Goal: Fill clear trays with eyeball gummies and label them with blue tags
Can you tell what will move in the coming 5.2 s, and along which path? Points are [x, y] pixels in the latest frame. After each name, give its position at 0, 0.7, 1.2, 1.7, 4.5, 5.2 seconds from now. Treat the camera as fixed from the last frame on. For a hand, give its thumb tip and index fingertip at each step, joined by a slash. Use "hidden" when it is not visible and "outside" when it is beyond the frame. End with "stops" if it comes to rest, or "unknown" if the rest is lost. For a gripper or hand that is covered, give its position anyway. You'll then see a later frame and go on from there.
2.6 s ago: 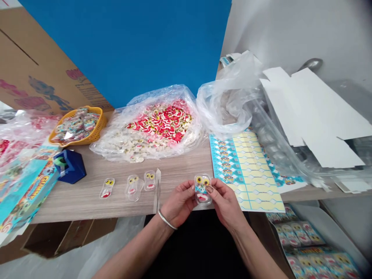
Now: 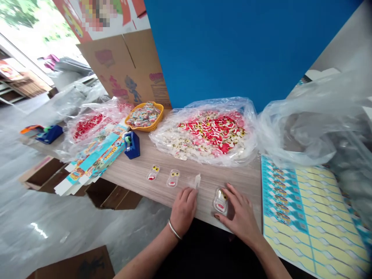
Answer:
clear tray of eyeball gummies: [153, 173] [152, 172] [146, 171] [144, 168] hidden hidden
left hand: [194, 196]/[198, 190] [154, 178]/[150, 171] [178, 194]/[179, 185] [152, 178]/[148, 166] unknown
right hand: [218, 211]/[222, 189] [190, 197]/[188, 191] [182, 179]/[184, 187] [152, 168]/[150, 167] outside/[339, 257] [278, 243]/[278, 225]

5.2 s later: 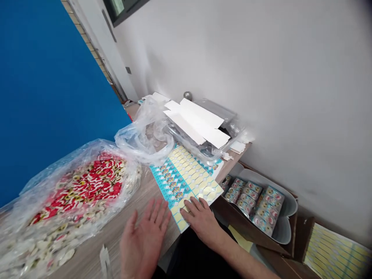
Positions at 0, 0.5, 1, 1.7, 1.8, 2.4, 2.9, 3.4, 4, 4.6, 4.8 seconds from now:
clear tray of eyeball gummies: hidden [136, 244] [136, 244] [136, 244] [136, 244] [136, 244] [136, 244] [136, 244] [139, 247] outside outside
yellow sheet of blue tags: [185, 181] [185, 182] [187, 189] [187, 191] [187, 190] [187, 193] [190, 191] stops
blue sticker tag: hidden hidden [171, 212] [170, 208] [171, 206] [186, 189] [136, 237] [129, 246] [137, 247] outside outside
left hand: [141, 211]/[153, 199] [158, 214]/[158, 213] [171, 224]/[168, 220] [172, 223]/[170, 219] [172, 226]/[168, 222] [177, 225]/[181, 217] [130, 244]/[136, 245] [125, 246]/[122, 239] [133, 248]/[129, 250] outside outside
right hand: [189, 221]/[180, 211] [187, 218]/[180, 213] [173, 220]/[168, 217] [171, 212]/[171, 216] [172, 207]/[173, 212] [197, 191]/[196, 190] [151, 252]/[141, 245] [136, 235]/[138, 234] [145, 238]/[141, 231] [142, 268]/[137, 261] outside/[132, 276]

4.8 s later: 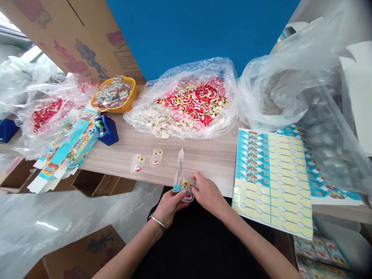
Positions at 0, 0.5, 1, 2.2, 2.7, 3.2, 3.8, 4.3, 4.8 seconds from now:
clear tray of eyeball gummies: [188, 191] [184, 176] [210, 185] [206, 175] [137, 128] [82, 93] hidden hidden hidden
clear tray of eyeball gummies: [157, 157] [157, 157] [157, 157] [157, 157] [157, 157] [157, 157] [155, 160] [212, 170] [216, 168]
clear tray of eyeball gummies: [138, 164] [138, 164] [138, 164] [138, 164] [138, 164] [138, 164] [161, 159] [180, 155] [173, 158]
blue sticker tag: [185, 190] [184, 176] [206, 180] [205, 178] hidden hidden hidden hidden hidden
left hand: [187, 189]/[188, 191] [185, 176]/[183, 179] [212, 182]/[208, 179] [207, 171]/[206, 169] [149, 129]/[148, 132] [86, 91]/[90, 97] [145, 164]/[144, 153] [180, 162]/[180, 147] [247, 191]/[238, 176]
right hand: [195, 186]/[192, 180] [200, 176]/[202, 179] [213, 182]/[207, 181] [210, 175]/[207, 175] unknown

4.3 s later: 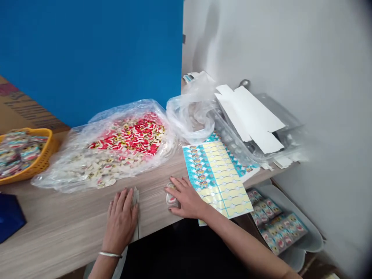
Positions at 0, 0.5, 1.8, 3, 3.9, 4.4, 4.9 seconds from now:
clear tray of eyeball gummies: [172, 197] [173, 193] [173, 193] [173, 193] [173, 194] [150, 236] [138, 232]
clear tray of eyeball gummies: [135, 197] [126, 206] stops
yellow sheet of blue tags: [216, 178] [219, 180] [219, 185] [228, 186] stops
blue sticker tag: hidden [207, 188] [207, 190] [172, 197] [172, 194] [146, 236] [137, 230]
left hand: [136, 206]/[131, 189] [202, 202]/[193, 191] [199, 199]/[199, 194] [170, 194]/[169, 199] [168, 193]/[164, 192] [144, 244]/[145, 245] [135, 231]/[135, 233]
right hand: [172, 210]/[167, 189] [215, 197]/[216, 184] [208, 186]/[206, 192] [185, 194]/[183, 181] [177, 191]/[176, 186] [155, 226]/[153, 222] [152, 222]/[157, 223]

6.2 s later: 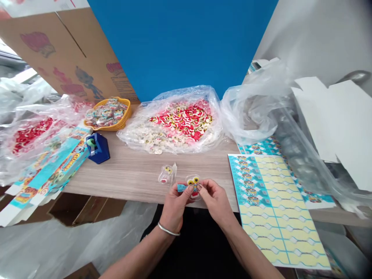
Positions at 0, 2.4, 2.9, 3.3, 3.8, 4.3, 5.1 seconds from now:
clear tray of eyeball gummies: [166, 175] [166, 175] [167, 175] [179, 174] [203, 172] stops
yellow sheet of blue tags: [273, 207] [273, 207] [273, 207] [272, 200] [256, 206] [258, 203] [258, 207]
blue sticker tag: hidden hidden hidden hidden hidden [249, 196] [243, 192]
left hand: [193, 187]/[190, 188] [97, 114]/[102, 117] [168, 180]/[161, 169] [181, 179]/[179, 169] [215, 193]/[210, 178] [239, 199]/[235, 189] [237, 203]/[233, 197]
right hand: [198, 186]/[198, 189] [202, 173]/[204, 175] [176, 178]/[174, 171] [241, 199]/[238, 191] [234, 193]/[239, 188] [255, 198]/[254, 190] [242, 194]/[238, 196]

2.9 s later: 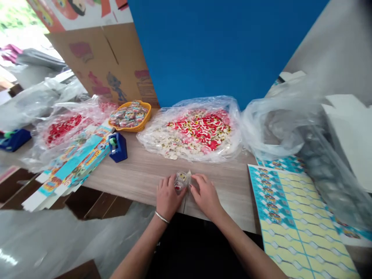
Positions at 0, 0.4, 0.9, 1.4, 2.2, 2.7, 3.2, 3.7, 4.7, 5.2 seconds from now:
clear tray of eyeball gummies: [181, 182] [193, 182] [218, 184] [219, 185] [219, 185] [219, 185] [219, 185] [219, 185] [218, 185] [220, 195]
yellow sheet of blue tags: [296, 217] [312, 229] [290, 233] [294, 233] [288, 234] [285, 236] [284, 218] stops
blue sticker tag: hidden hidden hidden [272, 218] [265, 212] [275, 214] [263, 212] [202, 181] [213, 166] [213, 172]
left hand: [183, 188]/[177, 175] [196, 188]/[194, 177] [233, 209]/[228, 191] [260, 219]/[254, 207] [259, 224]/[252, 216] [259, 230]/[267, 232] [262, 211]/[261, 213] [190, 176]/[200, 183] [220, 195]/[214, 171] [222, 206]/[214, 178]
right hand: [192, 186]/[190, 179] [266, 221]/[261, 211] [253, 212]/[258, 206] [279, 221]/[277, 212] [264, 214]/[260, 215] [288, 216]/[282, 216] [258, 228]/[253, 219] [235, 192]/[232, 183] [229, 182]/[223, 178] [226, 188]/[223, 186]

